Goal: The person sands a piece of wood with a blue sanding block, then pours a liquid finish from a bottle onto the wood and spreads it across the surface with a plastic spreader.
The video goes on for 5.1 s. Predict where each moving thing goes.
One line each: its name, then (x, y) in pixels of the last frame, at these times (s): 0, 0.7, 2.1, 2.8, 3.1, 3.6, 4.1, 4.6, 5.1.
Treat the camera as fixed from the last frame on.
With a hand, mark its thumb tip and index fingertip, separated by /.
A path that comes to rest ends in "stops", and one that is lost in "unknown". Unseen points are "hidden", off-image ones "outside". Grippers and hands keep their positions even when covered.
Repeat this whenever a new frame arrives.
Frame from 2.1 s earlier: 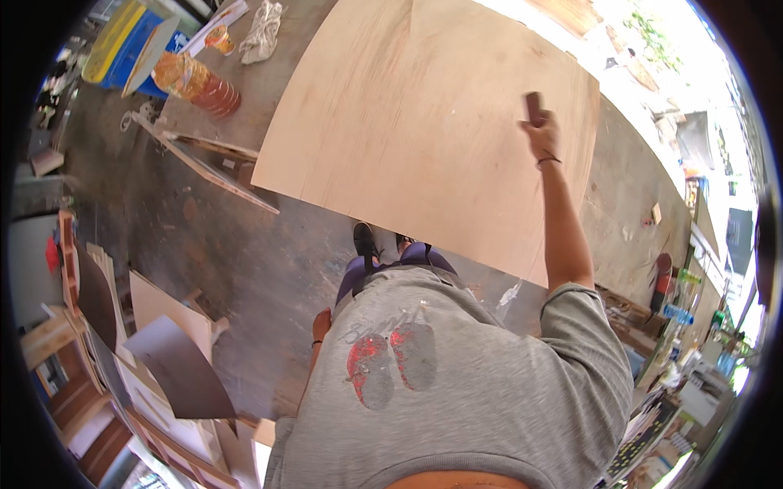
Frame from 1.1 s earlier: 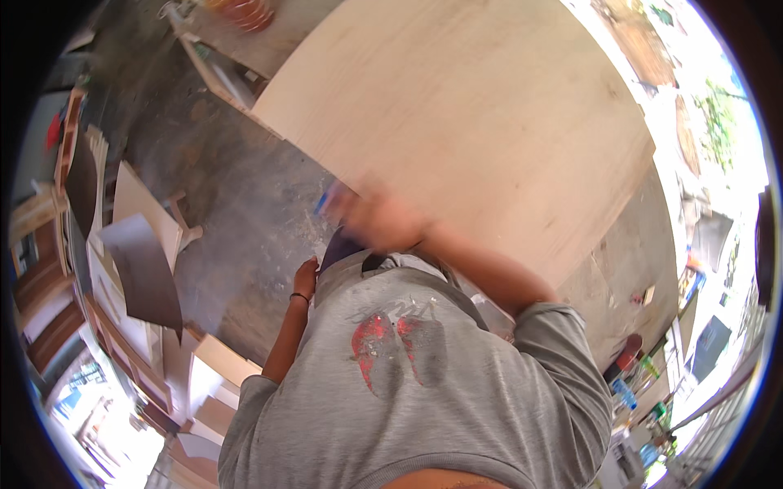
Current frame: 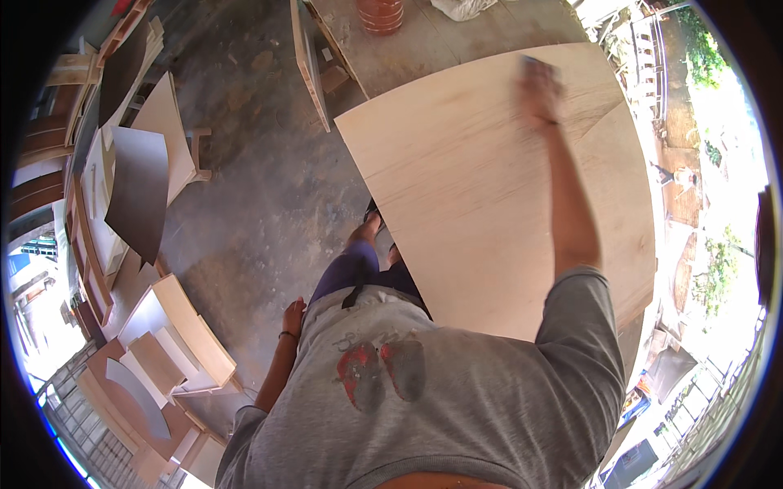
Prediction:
blue sanding block: (536, 70) (584, 68) (596, 63) (494, 57) (635, 277) (411, 99) (588, 363) (494, 152) (475, 189)
right hand: (519, 80)/(531, 62) (541, 60)/(545, 47) (582, 68)/(587, 62) (501, 79)/(499, 59) (635, 269)/(641, 267) (420, 101)/(422, 78) (600, 333)/(603, 332) (481, 171)/(498, 152) (462, 212)/(478, 194)

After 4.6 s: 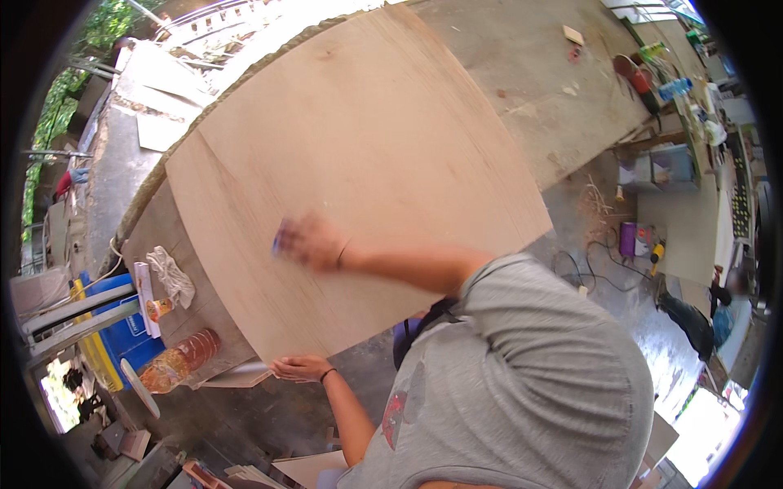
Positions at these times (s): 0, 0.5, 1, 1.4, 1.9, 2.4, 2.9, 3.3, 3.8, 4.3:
blue sanding block: (285, 240) (319, 251) (603, 248) (590, 120) (526, 99) stops
plastic bottle of orange finish: (179, 361) (179, 361) (179, 361) (179, 361) (171, 360) (196, 417) (274, 427) (259, 414) (194, 345) (175, 291)
white plastic spreader: (139, 388) (139, 388) (139, 388) (139, 388) (139, 388) (159, 381) (260, 417) (592, 104) (625, 122) (630, 127)
left hand: (286, 357)/(274, 359) (278, 344)/(266, 346) (335, 379)/(325, 376) (328, 370)/(345, 369) (192, 332)/(163, 352) (210, 379)/(176, 382) (297, 406)/(256, 386) (272, 399)/(240, 364) (208, 345)/(187, 327) (186, 296)/(165, 268)
right hand: (298, 258)/(280, 243) (335, 273)/(319, 256) (594, 242)/(602, 230) (599, 129)/(609, 127) (506, 218)/(504, 197) (336, 375)/(328, 363) (295, 343)/(291, 349) (597, 117)/(574, 106) (621, 139)/(606, 128) (626, 145)/(612, 136)

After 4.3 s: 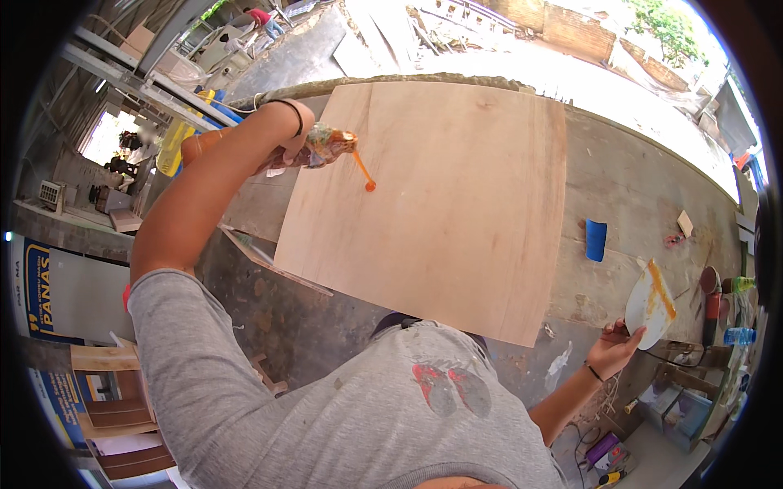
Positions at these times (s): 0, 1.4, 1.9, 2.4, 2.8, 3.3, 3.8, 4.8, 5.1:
plastic bottle of orange finish: (284, 149) (247, 158) (232, 174) (230, 184) stops
white plastic spreader: (650, 304) (283, 124) (384, 150) (383, 173) (364, 168) (292, 157) (361, 135) (365, 119) (332, 104)
left hand: (284, 160)/(287, 138) (264, 169)/(255, 141) (245, 174)/(228, 170) (248, 182)/(229, 187) (311, 213)/(301, 214) (310, 213)/(305, 219) (312, 212)/(307, 227) stops
right hand: (645, 329)/(640, 315) (329, 133)/(316, 119) (430, 179)/(432, 145) (434, 166)/(434, 167) (411, 167)/(401, 157) (318, 153)/(308, 144) (399, 132)/(389, 123) (401, 118)/(394, 108) (355, 99)/(348, 89)

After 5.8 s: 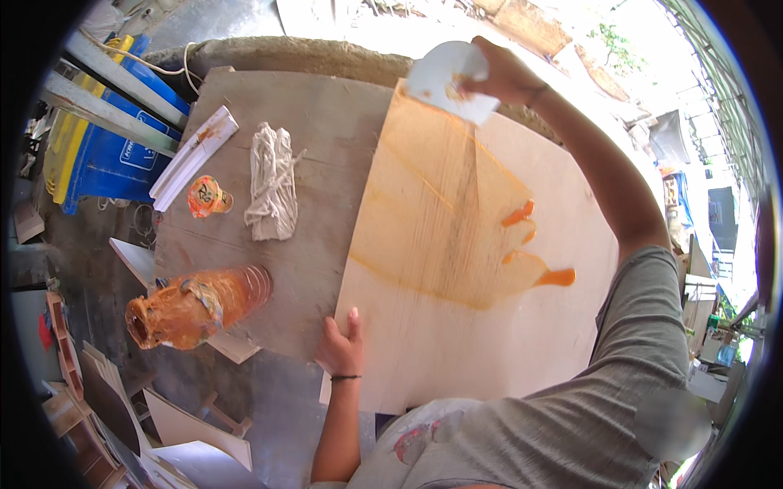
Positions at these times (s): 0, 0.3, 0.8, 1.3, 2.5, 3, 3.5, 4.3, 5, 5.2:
white plastic spreader: (449, 81) (510, 170) (415, 148) (474, 55) (524, 249) (516, 71) (536, 232) (562, 261) (580, 182) (595, 226)
left hand: (355, 312)/(338, 328) (354, 307)/(336, 321) (353, 309)/(335, 322) (353, 309)/(336, 326) (344, 309)/(329, 323) (341, 304)/(325, 317) (336, 305)/(322, 319) (330, 304)/(315, 320) (327, 304)/(313, 318) (329, 299)/(313, 312)
right hand: (463, 88)/(471, 59) (521, 179)/(527, 154) (429, 147)/(433, 122) (485, 57)/(501, 41) (541, 235)/(541, 216) (527, 74)/(540, 62) (554, 229)/(556, 212) (575, 246)/(578, 229) (590, 189)/(595, 164) (597, 232)/(606, 214)

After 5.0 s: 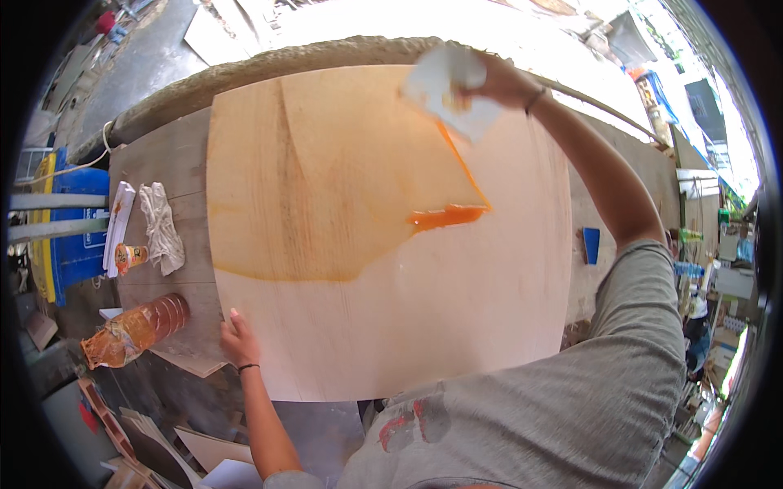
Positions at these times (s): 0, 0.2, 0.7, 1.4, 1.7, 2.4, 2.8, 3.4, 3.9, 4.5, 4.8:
white plastic spreader: (449, 90) (496, 135) (427, 158) (476, 170) (466, 94) (515, 139) (535, 66) (512, 183) (558, 78) (558, 149) (515, 173)
left hand: (234, 309)/(235, 324) (232, 304)/(232, 318) (233, 304)/(235, 319) (227, 309)/(229, 323) (225, 308)/(227, 322) (222, 310)/(227, 323) stops
right hand: (462, 93)/(465, 62) (500, 141)/(507, 115) (441, 155)/(448, 133) (493, 154)/(494, 129) (478, 90)/(483, 69) (529, 135)/(532, 118) (542, 74)/(554, 64) (525, 180)/(528, 160) (563, 79)/(578, 70) (559, 158)/(566, 144) (528, 173)/(533, 157)

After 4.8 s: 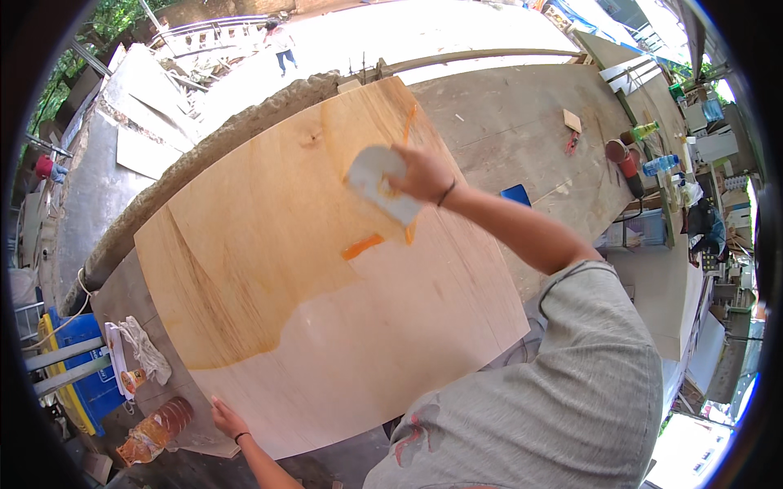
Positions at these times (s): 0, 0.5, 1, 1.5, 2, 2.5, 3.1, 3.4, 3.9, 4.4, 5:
white plastic spreader: (383, 185) (443, 96) (479, 122) (461, 165) (465, 199) (476, 229) (518, 234) (463, 292) (470, 296) (486, 304) (433, 271)
left hand: (212, 397)/(225, 408) (210, 394)/(222, 406) (210, 390)/(221, 401) (208, 388)/(219, 399) (208, 387)/(218, 397) (208, 385)/(217, 395) (207, 380)/(217, 390) (205, 381)/(214, 389) (203, 377)/(211, 386) (205, 377)/(214, 383) (212, 381)/(220, 390)
right hand: (395, 177)/(395, 158) (442, 100)/(453, 80) (472, 113)/(485, 100) (466, 161)/(474, 150) (472, 193)/(481, 178) (482, 224)/(494, 212) (517, 231)/(531, 216) (479, 286)/(491, 271) (484, 294)/(498, 275) (492, 311)/(510, 291) (444, 276)/(463, 238)

